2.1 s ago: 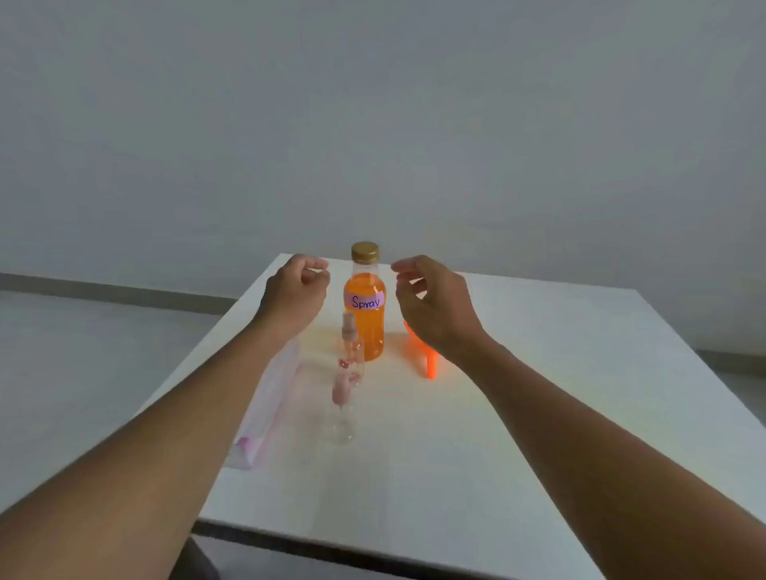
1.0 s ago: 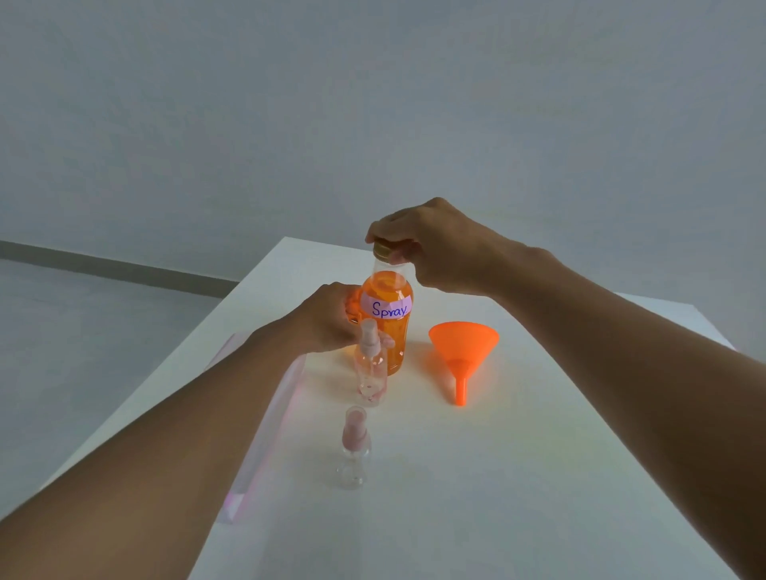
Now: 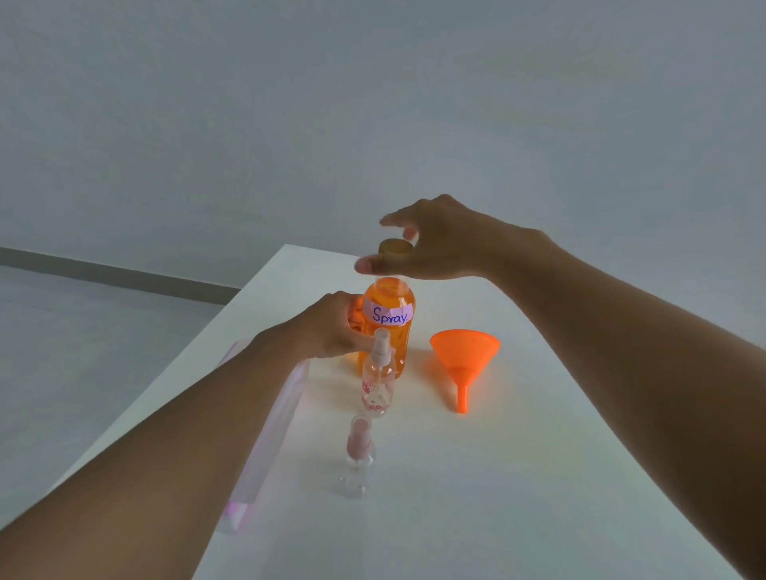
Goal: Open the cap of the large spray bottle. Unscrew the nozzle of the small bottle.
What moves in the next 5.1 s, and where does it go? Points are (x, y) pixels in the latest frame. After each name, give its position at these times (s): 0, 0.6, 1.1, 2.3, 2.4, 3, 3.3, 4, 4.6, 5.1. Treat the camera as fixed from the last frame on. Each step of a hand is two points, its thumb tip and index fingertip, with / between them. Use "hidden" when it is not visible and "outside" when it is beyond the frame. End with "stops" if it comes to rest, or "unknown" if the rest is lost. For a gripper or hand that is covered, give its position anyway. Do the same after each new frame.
gold bottle cap: (396, 249) (454, 256) (425, 420) hidden hidden (428, 421) stops
small clear bottle with red floral print: (378, 389) (378, 389) (378, 389) (556, 411) (584, 434) (637, 508) (634, 492) (632, 483) (650, 520) outside
pale pink spray nozzle with long tube: (381, 347) (381, 347) (381, 347) (647, 367) (666, 400) (700, 457) (688, 453) (685, 438) outside outside
left hand: (398, 343)/(389, 320) (394, 348)/(389, 331) (367, 359)/(363, 322) (566, 401)/(556, 413) (591, 430)/(592, 449) (656, 495)/(642, 472) (648, 489)/(635, 475) (644, 491)/(621, 455) (661, 543)/(636, 500) outside/(754, 504)
right hand: (360, 266)/(383, 244) (436, 290)/(445, 267) (422, 436)/(426, 436) (598, 359)/(596, 366) (628, 395)/(615, 407) (655, 456)/(625, 404) (662, 466)/(625, 411) (702, 477)/(675, 423) outside outside

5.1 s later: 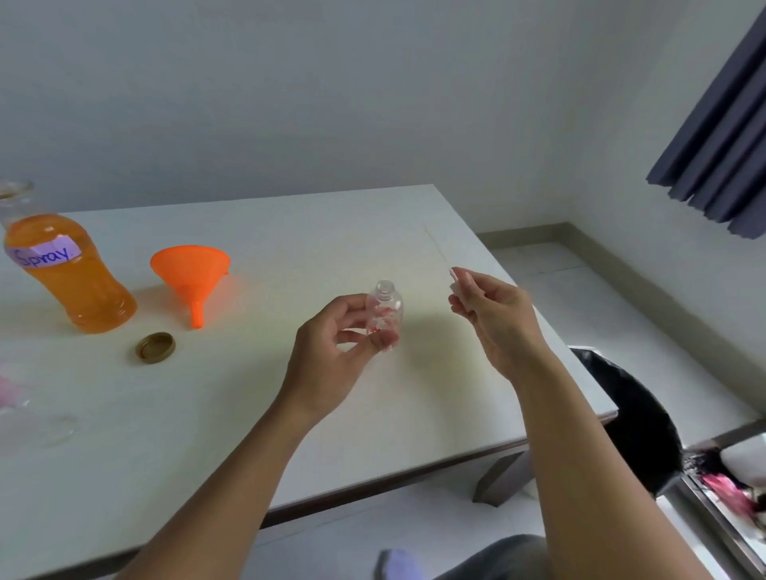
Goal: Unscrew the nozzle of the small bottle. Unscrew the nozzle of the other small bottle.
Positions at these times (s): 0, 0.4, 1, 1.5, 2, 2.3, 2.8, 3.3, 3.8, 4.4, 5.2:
small clear bottle with red floral print: (383, 313) (414, 308) stops
pale pink spray nozzle with long tube: (458, 285) (451, 291) (451, 298) stops
small plain clear bottle: (42, 425) (42, 425) (42, 425) (42, 425) (42, 425) (120, 367) (244, 352) (248, 340) (241, 343) (246, 356) (235, 356)
pink spray nozzle with short tube: (8, 392) (8, 392) (8, 392) (8, 392) (8, 392) (145, 341) (277, 325) (283, 305) (268, 309) (282, 334) (320, 318)
left hand: (396, 334)/(381, 306) (428, 326)/(409, 300) (420, 357)/(400, 310) (217, 434)/(207, 395) (54, 416)/outside (153, 382)/(126, 355) (249, 362)/(257, 329) (242, 340)/(258, 319) (237, 341)/(250, 316) (247, 365)/(259, 338) (235, 365)/(240, 347)
right hand: (459, 280)/(453, 275) (440, 294)/(450, 282) (463, 326)/(471, 301) (345, 418)/(332, 413) (222, 417)/(221, 368) (232, 411)/(229, 379) (264, 327)/(270, 336) (308, 323)/(294, 270) (305, 314)/(309, 276) (283, 354)/(264, 324) (323, 328)/(309, 318)

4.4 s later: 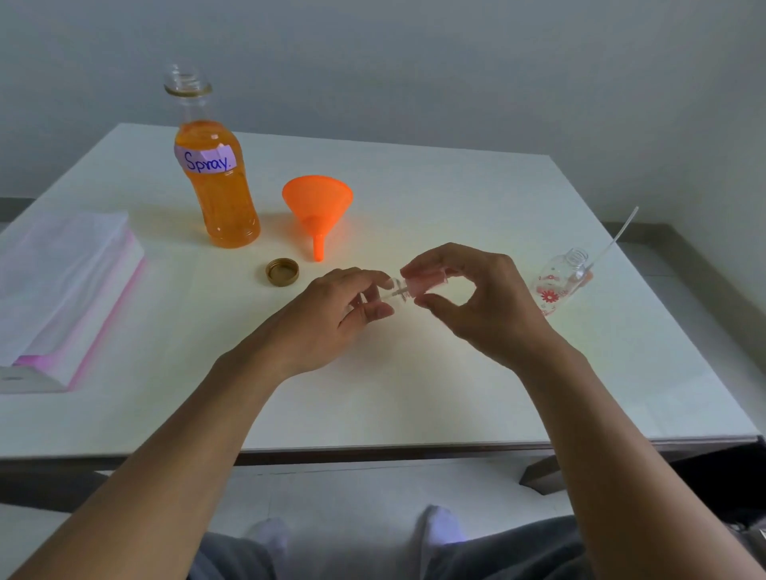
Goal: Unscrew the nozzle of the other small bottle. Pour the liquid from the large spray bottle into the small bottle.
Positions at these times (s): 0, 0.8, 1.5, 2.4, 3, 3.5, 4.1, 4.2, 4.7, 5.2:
large bottle labeled Spray: (212, 167) (212, 167) (212, 167) (212, 167) (212, 167) (193, 165) (263, 213) (281, 218) (304, 235) (307, 202)
orange funnel: (317, 206) (317, 206) (317, 206) (317, 206) (317, 206) (290, 175) (433, 148) (444, 158) (445, 184) (436, 197)
small plain clear bottle: (377, 297) (370, 294) (388, 288) (413, 290) stops
pink spray nozzle with short tube: (425, 281) (462, 273) (449, 273) (442, 273) stops
left hand: (384, 305)/(394, 281) (376, 303)/(376, 286) (412, 304)/(393, 275) (357, 308)/(346, 264) (241, 181)/(167, 144) (222, 175)/(172, 144) (291, 236)/(261, 187) (305, 244)/(276, 191) (323, 260)/(295, 205) (324, 240)/(303, 170)
right hand: (420, 301)/(409, 267) (460, 284)/(451, 271) (449, 268)/(449, 263) (455, 354)/(443, 329) (274, 189)/(352, 197) (242, 163)/(331, 144) (405, 185)/(470, 106) (421, 191)/(478, 116) (429, 211)/(475, 140) (420, 237)/(465, 153)

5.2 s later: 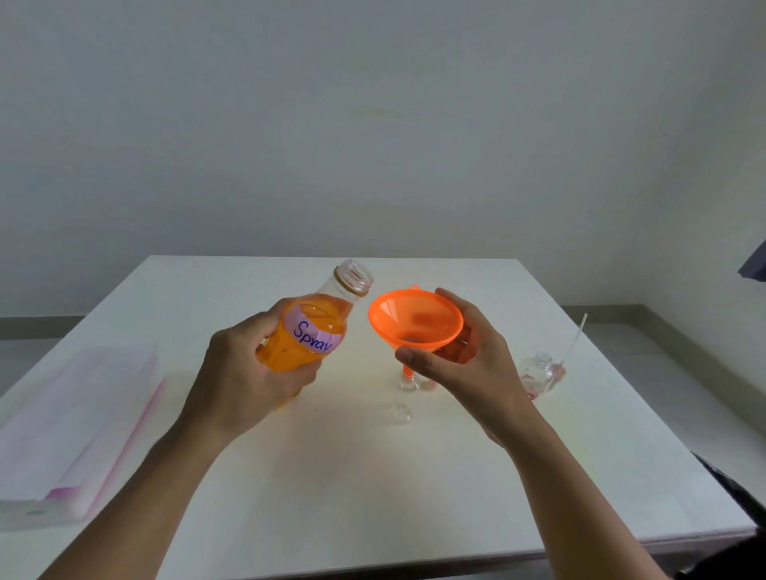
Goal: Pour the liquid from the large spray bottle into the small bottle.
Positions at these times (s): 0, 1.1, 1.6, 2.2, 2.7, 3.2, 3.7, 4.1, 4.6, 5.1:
large bottle labeled Spray: (311, 332) (318, 303) (322, 302) (322, 302) (324, 303) (323, 302) (324, 303) (325, 312) (322, 315) (317, 324)
left hand: (326, 363)/(308, 307) (297, 333)/(315, 264) (302, 331)/(320, 262) (301, 331)/(320, 262) (302, 331)/(322, 264) (302, 330)/(322, 264) (302, 330)/(323, 264) (321, 349)/(321, 273) (329, 348)/(309, 275) (328, 356)/(303, 288)
right hand: (404, 361)/(435, 288) (394, 367)/(432, 293) (399, 367)/(433, 291) (399, 367)/(433, 291) (401, 368)/(433, 293) (402, 368)/(433, 292) (402, 366)/(433, 292) (405, 364)/(435, 289) (409, 356)/(439, 284) (413, 348)/(444, 278)

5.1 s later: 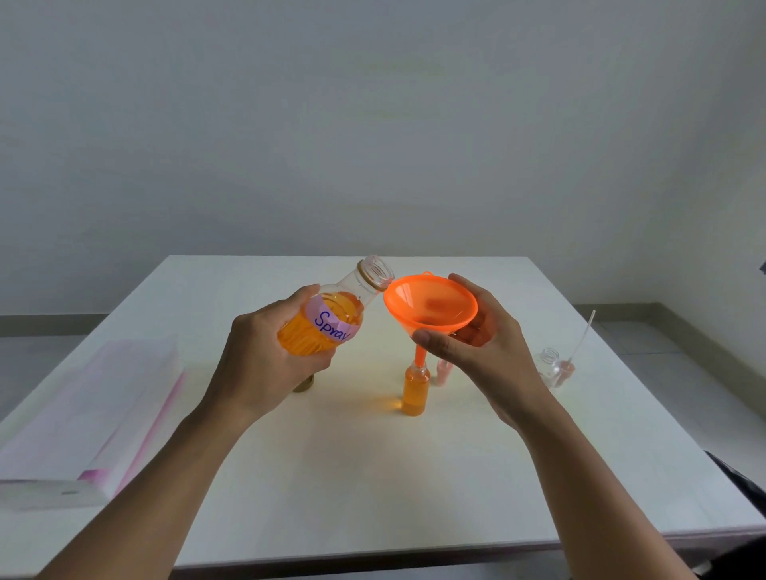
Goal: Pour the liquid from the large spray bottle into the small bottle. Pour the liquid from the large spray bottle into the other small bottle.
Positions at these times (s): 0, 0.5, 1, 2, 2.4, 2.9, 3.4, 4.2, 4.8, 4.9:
large bottle labeled Spray: (328, 319) (398, 298) (474, 292) (479, 277) stops
orange funnel: (430, 307) (578, 269) (593, 296) (575, 310) stops
left hand: (338, 350)/(314, 284) (412, 332)/(389, 260) (488, 327)/(467, 257) (454, 300)/(480, 238) (452, 296)/(482, 235) (450, 297)/(482, 235) stops
right hand: (419, 342)/(450, 274) (576, 288)/(595, 245) (580, 317)/(609, 270) (555, 339)/(592, 281) (554, 339)/(590, 280) (564, 341)/(589, 279) stops

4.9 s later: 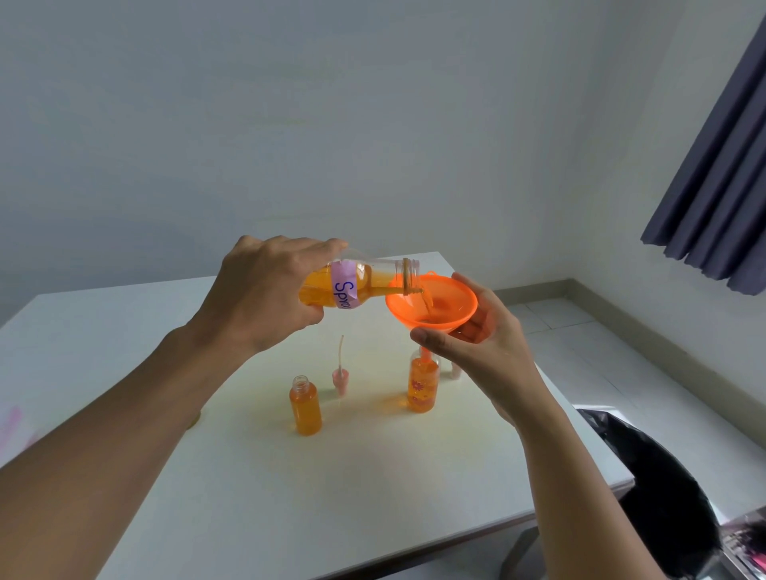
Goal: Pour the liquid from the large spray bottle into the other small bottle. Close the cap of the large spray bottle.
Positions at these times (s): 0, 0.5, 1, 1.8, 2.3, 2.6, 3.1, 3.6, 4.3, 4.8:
large bottle labeled Spray: (343, 283) (344, 288) (335, 286) (199, 290) (69, 332) (84, 348) (84, 351) (84, 352) (95, 350) (103, 347)
gold bottle cap: (194, 420) (194, 420) (194, 420) (194, 420) (194, 420) (194, 420) (194, 420) (194, 420) (45, 258) (63, 282)
orange funnel: (431, 305) (430, 306) (426, 307) (340, 253) (174, 322) (180, 346) stops
left hand: (314, 307)/(336, 243) (325, 312)/(340, 244) (329, 321)/(330, 254) (220, 304)/(183, 257) (91, 340)/(34, 311) (105, 356)/(47, 330) (116, 363)/(49, 335) (113, 393)/(35, 373) (117, 388)/(82, 371) (115, 386)/(81, 367)
right hand: (417, 343)/(451, 273) (415, 343)/(451, 271) (412, 345)/(447, 271) (318, 279)/(374, 218) (136, 308)/(207, 299) (146, 333)/(212, 324) (149, 331)/(230, 319) (149, 390)/(186, 368) outside/(27, 258) (67, 279)/(10, 283)

